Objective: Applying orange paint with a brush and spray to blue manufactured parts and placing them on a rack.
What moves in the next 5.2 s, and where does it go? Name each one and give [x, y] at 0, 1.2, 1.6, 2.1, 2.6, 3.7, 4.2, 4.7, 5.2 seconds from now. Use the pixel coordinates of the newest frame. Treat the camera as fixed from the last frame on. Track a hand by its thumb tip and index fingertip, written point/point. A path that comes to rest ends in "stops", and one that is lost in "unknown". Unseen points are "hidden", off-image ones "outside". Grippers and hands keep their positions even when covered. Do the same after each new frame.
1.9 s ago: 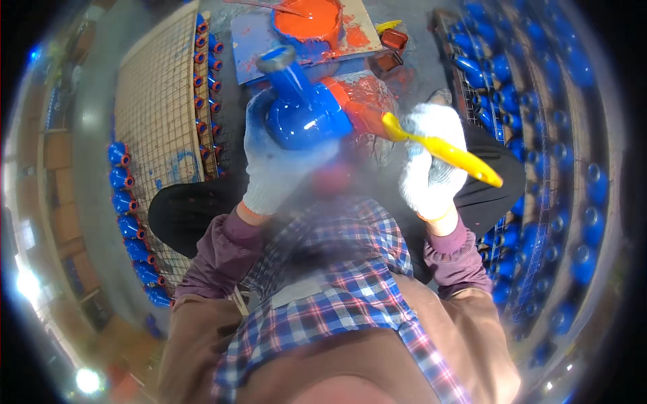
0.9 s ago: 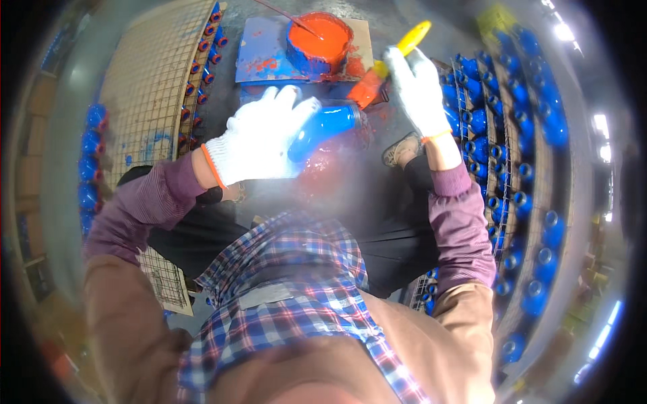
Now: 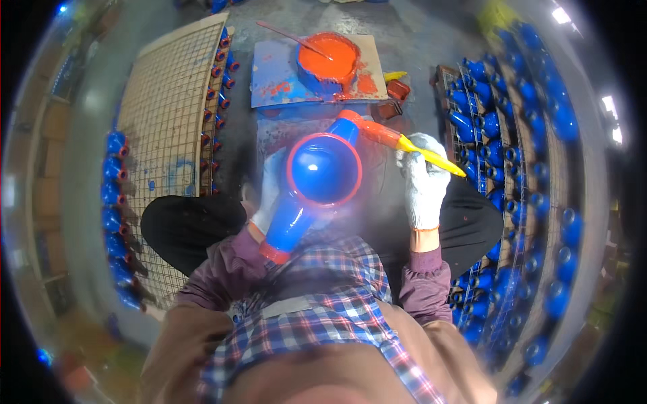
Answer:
blue pipe housing: [315, 182] [320, 167] [317, 160] [259, 134] [252, 121] [262, 122] [288, 131] [299, 147] [306, 157]
yellow-handled paintbrush: [409, 145] [395, 168] [437, 166] [442, 155] [431, 151] [386, 164] [351, 161] [330, 193] [316, 196]
left hand: [298, 162]/[326, 164] [313, 193]/[323, 146] [326, 197]/[312, 125] [296, 163]/[253, 101] [266, 142]/[243, 94] [219, 103]/[265, 90] [241, 116]/[299, 105] [249, 121]/[308, 121] [280, 148]/[302, 131]
right hand: [411, 152]/[414, 137] [383, 170]/[387, 158] [434, 171]/[441, 158] [443, 159]/[449, 146] [426, 155]/[436, 141] [382, 170]/[388, 160] [358, 176]/[349, 163] [423, 204]/[425, 195] [410, 256]/[437, 255]

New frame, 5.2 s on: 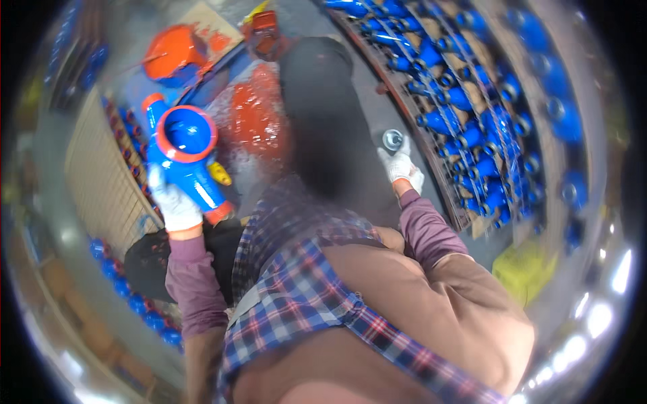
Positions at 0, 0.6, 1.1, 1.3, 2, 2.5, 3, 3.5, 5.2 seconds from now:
blue pipe housing: [185, 151] [196, 152] [198, 174] [200, 175] [190, 165] [173, 163] [172, 158] [188, 173] [86, 224]
yellow-handled paintbrush: [218, 174] [131, 148] [129, 167] [130, 169] [124, 171] [171, 169] [226, 169] [206, 57] [152, 64]
spray paint can: [392, 141] [419, 72] [224, 177] [222, 180] [404, 118] hidden hidden hidden hidden
left hand: [154, 167]/[170, 135] [233, 184]/[162, 134] [229, 191]/[170, 151] [233, 193]/[169, 153] [224, 188]/[154, 150] [136, 175]/[159, 137] [145, 161]/[163, 134] [215, 199]/[159, 150] [83, 213]/[84, 222]
right hand: [382, 154]/[410, 137] [451, 64]/[504, 27] [251, 194]/[172, 129] [243, 198]/[168, 135] [404, 101]/[423, 63] [407, 123]/[420, 109] [228, 162]/[205, 155] [227, 61]/[214, 42] [146, 61]/[152, 49]

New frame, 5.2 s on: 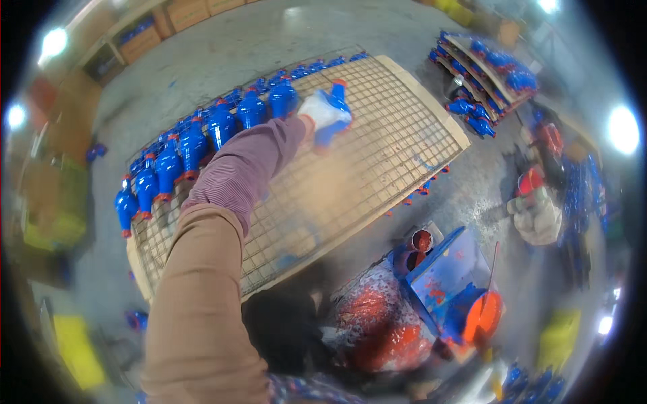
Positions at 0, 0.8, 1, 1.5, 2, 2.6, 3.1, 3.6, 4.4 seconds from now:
yellow-handled paintbrush: [483, 364] outside hidden hidden hidden hidden hidden hidden outside
right hand: [488, 368]/[493, 365] outside unknown

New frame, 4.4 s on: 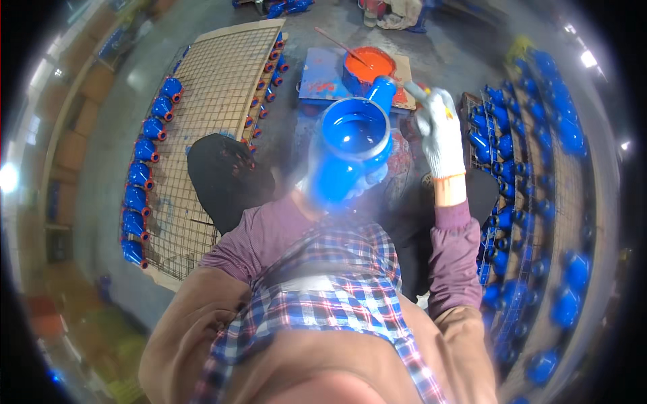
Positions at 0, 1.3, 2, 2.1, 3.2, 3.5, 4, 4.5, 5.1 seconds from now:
blue pipe housing: [354, 139] [346, 147] [343, 140] [345, 140] [368, 123] [365, 125] [362, 142] [356, 138] [339, 127]
yellow-handled paintbrush: [412, 91] [369, 176] [361, 177] [364, 176] [385, 159] [378, 163] [371, 168] [364, 174] [362, 159]
spray paint can: hidden hidden [444, 259] [446, 257] [382, 196] [407, 203] [397, 183] [432, 196] [449, 264]
left hand: [336, 115]/[383, 128] [326, 131]/[365, 138] [323, 137]/[351, 146] [325, 135]/[354, 142] [346, 108]/[389, 119] [343, 106]/[379, 115] [334, 111]/[374, 122] [340, 113]/[372, 125] [318, 115]/[359, 121]
right hand: [433, 95]/[426, 95] [467, 208]/[472, 197] [435, 249]/[450, 251] [437, 248]/[453, 249] [364, 209]/[383, 164] [386, 218]/[411, 170] [378, 199]/[396, 146] [417, 201]/[446, 156] [441, 261]/[462, 259]

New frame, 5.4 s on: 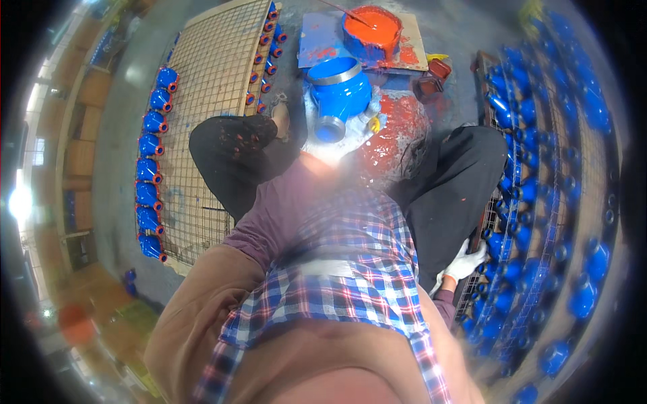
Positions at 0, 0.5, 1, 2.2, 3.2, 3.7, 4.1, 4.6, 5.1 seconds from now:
blue pipe housing: [339, 95] [347, 101] [315, 64] [307, 81] [354, 118] [346, 119] [342, 147] [345, 123] [356, 100]
yellow-handled paintbrush: [375, 123] [411, 110] [446, 99] [421, 48] [409, 70] [429, 99] [432, 116] [435, 119] [479, 112]
left hand: [309, 84]/[361, 81] [320, 93]/[370, 91] [269, 48]/[309, 46] [295, 90]/[298, 68] [322, 131]/[353, 94] [336, 140]/[346, 102] [323, 126]/[337, 125] [321, 109]/[364, 112] [320, 63]/[368, 80]
right hand: [469, 242]/[485, 242] [382, 142]/[383, 127] [461, 100]/[459, 97] [425, 42]/[427, 45] [405, 59]/[412, 67] [421, 101]/[421, 92] [436, 125]/[439, 113] [437, 129]/[441, 118] [484, 119]/[485, 109]

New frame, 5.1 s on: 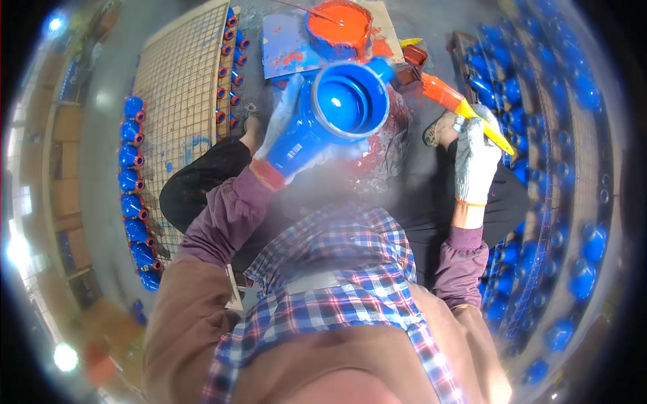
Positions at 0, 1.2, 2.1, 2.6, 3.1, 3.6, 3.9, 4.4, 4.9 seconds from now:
blue pipe housing: [332, 116] [319, 113] [360, 127] [349, 120] [347, 104] [348, 124] [332, 151] [330, 127] [352, 121]
yellow-handled paintbrush: [467, 112] [412, 48] [454, 124] [419, 157] [437, 44] [409, 64] [425, 99] [416, 101] [458, 127]
left hand: [286, 81]/[342, 91] [318, 130]/[315, 90] [357, 142]/[353, 95] [317, 83]/[351, 92] [349, 135]/[342, 86] [331, 144]/[342, 99] [341, 149]/[342, 119] [310, 119]/[362, 120] [350, 174]/[347, 77]
right hand: [473, 121]/[473, 107] [419, 37]/[412, 46] [442, 121]/[446, 110] [412, 170]/[417, 158] [438, 40]/[440, 37] [402, 66]/[407, 59] [422, 104]/[423, 90] [425, 111]/[425, 97] [466, 136]/[470, 123]

